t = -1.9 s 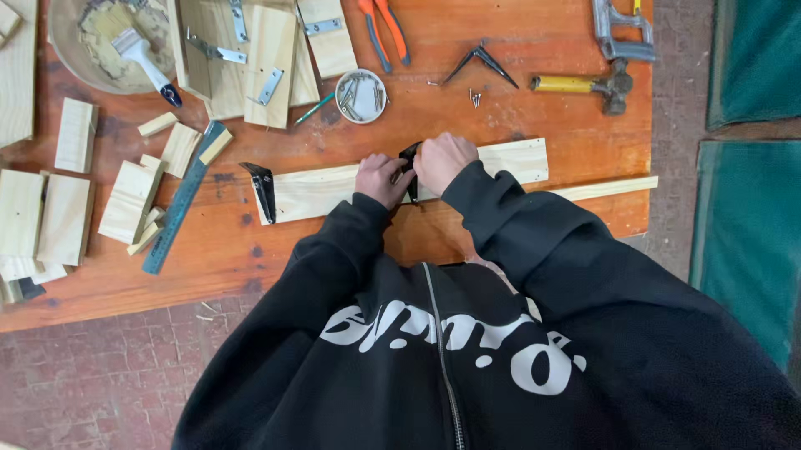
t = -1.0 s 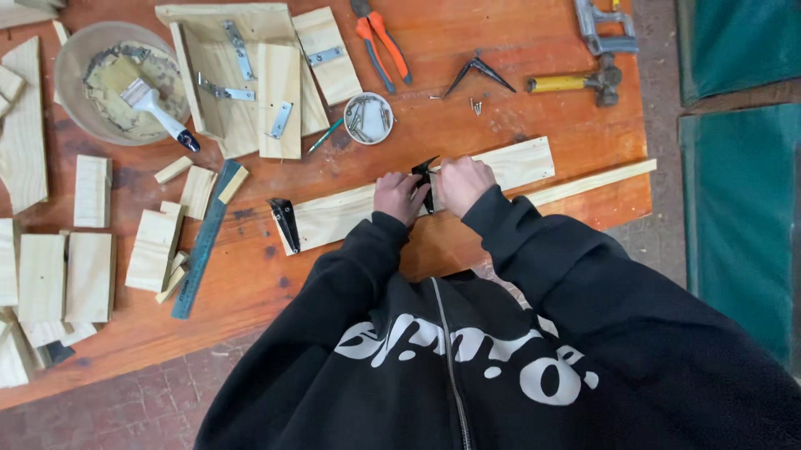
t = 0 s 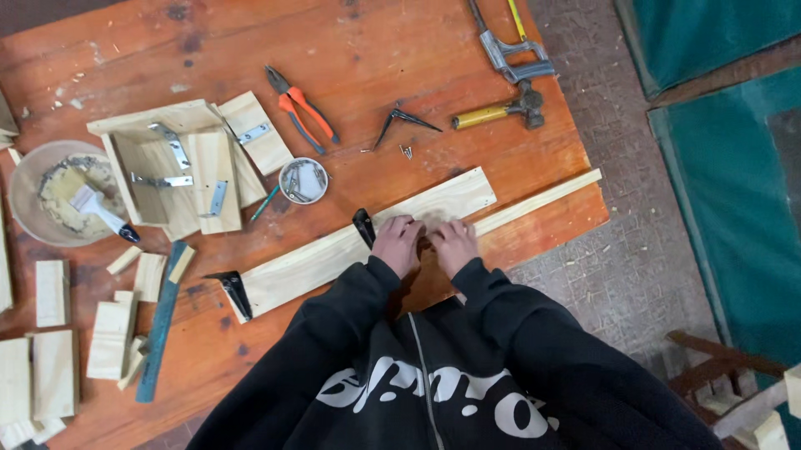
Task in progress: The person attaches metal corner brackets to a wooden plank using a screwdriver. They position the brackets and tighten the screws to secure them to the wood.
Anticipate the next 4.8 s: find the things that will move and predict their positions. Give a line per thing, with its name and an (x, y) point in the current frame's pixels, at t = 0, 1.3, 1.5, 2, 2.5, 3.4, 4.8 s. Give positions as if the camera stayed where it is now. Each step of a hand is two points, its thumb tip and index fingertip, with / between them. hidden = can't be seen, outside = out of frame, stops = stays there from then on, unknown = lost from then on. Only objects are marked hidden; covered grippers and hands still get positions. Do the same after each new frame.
small metal screw: (409, 151) (404, 150) (409, 148) (397, 217) hidden hidden hidden
left hand: (419, 236)/(423, 224) (422, 208)/(419, 203) (420, 209)/(418, 205) (350, 235)/(336, 227) (362, 243)/(343, 226) stops
right hand: (434, 243)/(430, 238) (405, 156)/(402, 145) (412, 153)/(409, 144) (387, 220)/(384, 216) (355, 228)/(355, 225) (360, 229)/(352, 228) (362, 233)/(352, 230)

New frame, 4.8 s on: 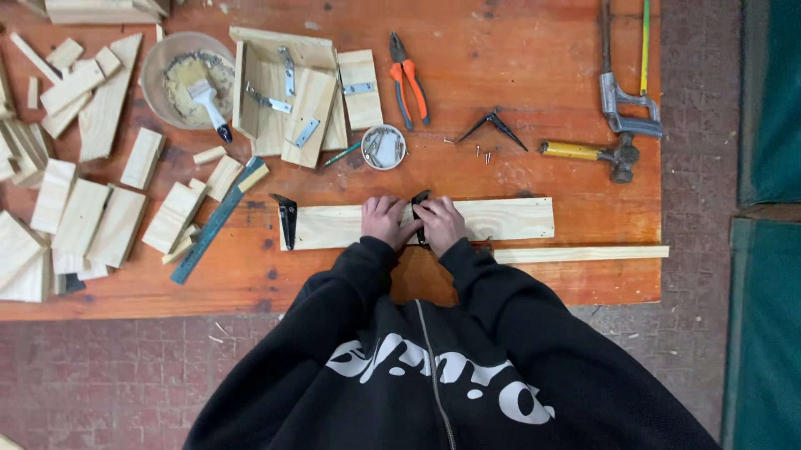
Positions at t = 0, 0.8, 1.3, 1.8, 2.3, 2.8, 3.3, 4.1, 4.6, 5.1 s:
right hand: (421, 213)/(413, 207) (417, 213)/(416, 210) (415, 208)/(422, 212) (413, 208)/(419, 211) (418, 208)/(420, 212) (417, 207)/(424, 209) (418, 208)/(424, 207) (475, 246)/(479, 241) (477, 271)/(479, 256) (474, 263)/(472, 260)

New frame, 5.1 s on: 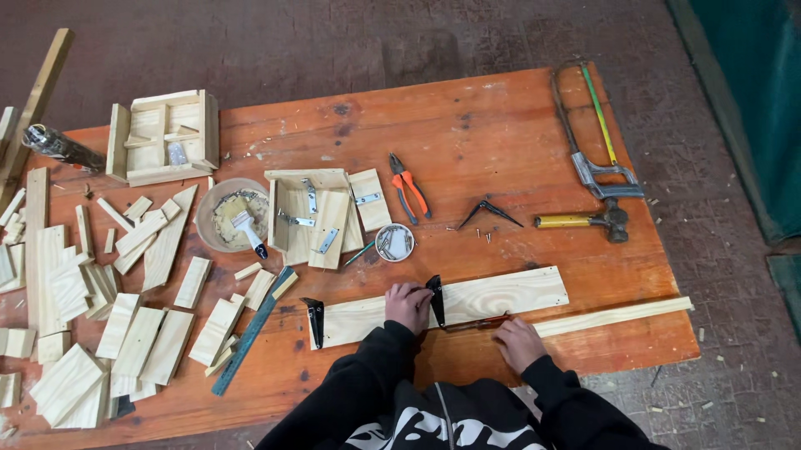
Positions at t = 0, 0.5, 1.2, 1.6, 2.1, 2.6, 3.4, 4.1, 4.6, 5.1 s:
red-handled screwdriver: (481, 323) (480, 323) (484, 322) (506, 299) (463, 298) (452, 300) (448, 303) (442, 297) (435, 300) (428, 304)
right hand: (495, 341)/(492, 338) (496, 337)/(491, 329) (491, 335)/(488, 330) (510, 305)/(507, 292) (466, 295)/(461, 287) (457, 295)/(453, 288) (456, 298)/(452, 291) (450, 294)/(448, 288) (446, 293)/(443, 283) (433, 293)/(442, 290)

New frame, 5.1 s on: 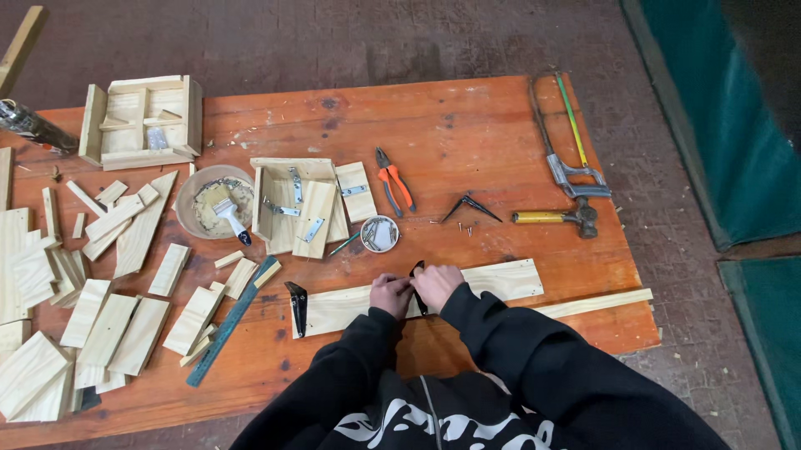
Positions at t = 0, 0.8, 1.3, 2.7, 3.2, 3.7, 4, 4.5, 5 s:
right hand: (415, 280)/(424, 278) (417, 284)/(415, 272) (413, 284)/(408, 272) (421, 288)/(416, 279) (417, 282)/(422, 279) stops

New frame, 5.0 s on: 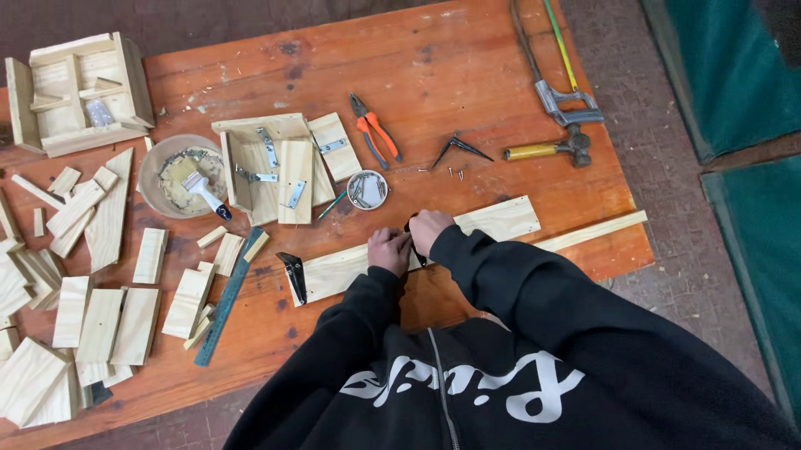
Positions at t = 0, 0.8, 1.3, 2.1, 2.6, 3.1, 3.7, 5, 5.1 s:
red-handled screwdriver: (412, 230) (467, 260) (469, 267) (532, 245) stops
black metal corner bracket: (454, 143) (454, 143) (454, 143) (454, 143) (454, 143) (454, 143) (449, 147) (485, 180) (494, 185)
left hand: (412, 237)/(410, 236) (407, 246)/(410, 236) (405, 250)/(412, 240) (451, 268)/(459, 251) (481, 256)/(487, 245) (489, 223)/(483, 217) (493, 204)/(483, 200) (483, 216)/(477, 209) (481, 214)/(477, 211)
right hand: (419, 236)/(422, 233) (466, 270)/(467, 262) (454, 280)/(456, 274) (476, 260)/(477, 257) (491, 248)/(490, 247) (498, 220)/(498, 220) (499, 164)/(497, 155) (526, 173)/(525, 175) (535, 176)/(534, 178)

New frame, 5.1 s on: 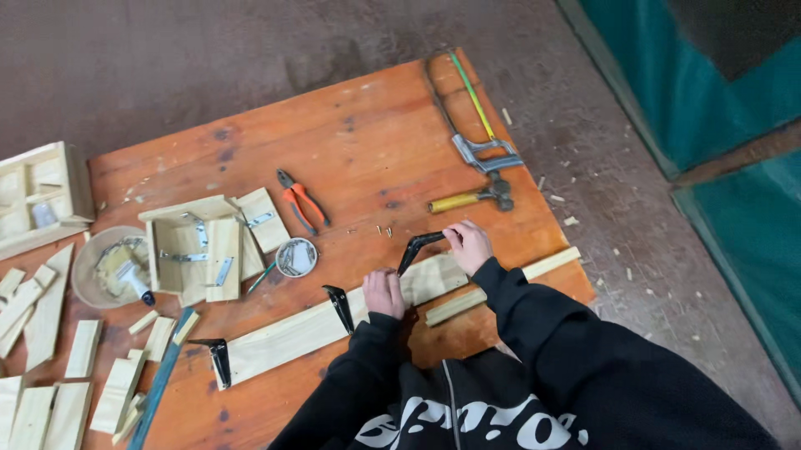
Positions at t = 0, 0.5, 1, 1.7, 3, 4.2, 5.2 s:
black metal corner bracket: (417, 241) (431, 251) (461, 250) (450, 264) (443, 258) stops
left hand: (395, 274)/(394, 271) (430, 269)/(434, 273) (464, 262)/(461, 263) (457, 285)/(448, 268) (458, 287)/(444, 270) (456, 287)/(444, 269) (459, 282)/(448, 263)
right hand: (444, 231)/(446, 233) (440, 239)/(440, 224) (466, 247)/(466, 238) (455, 251)/(451, 246) stops

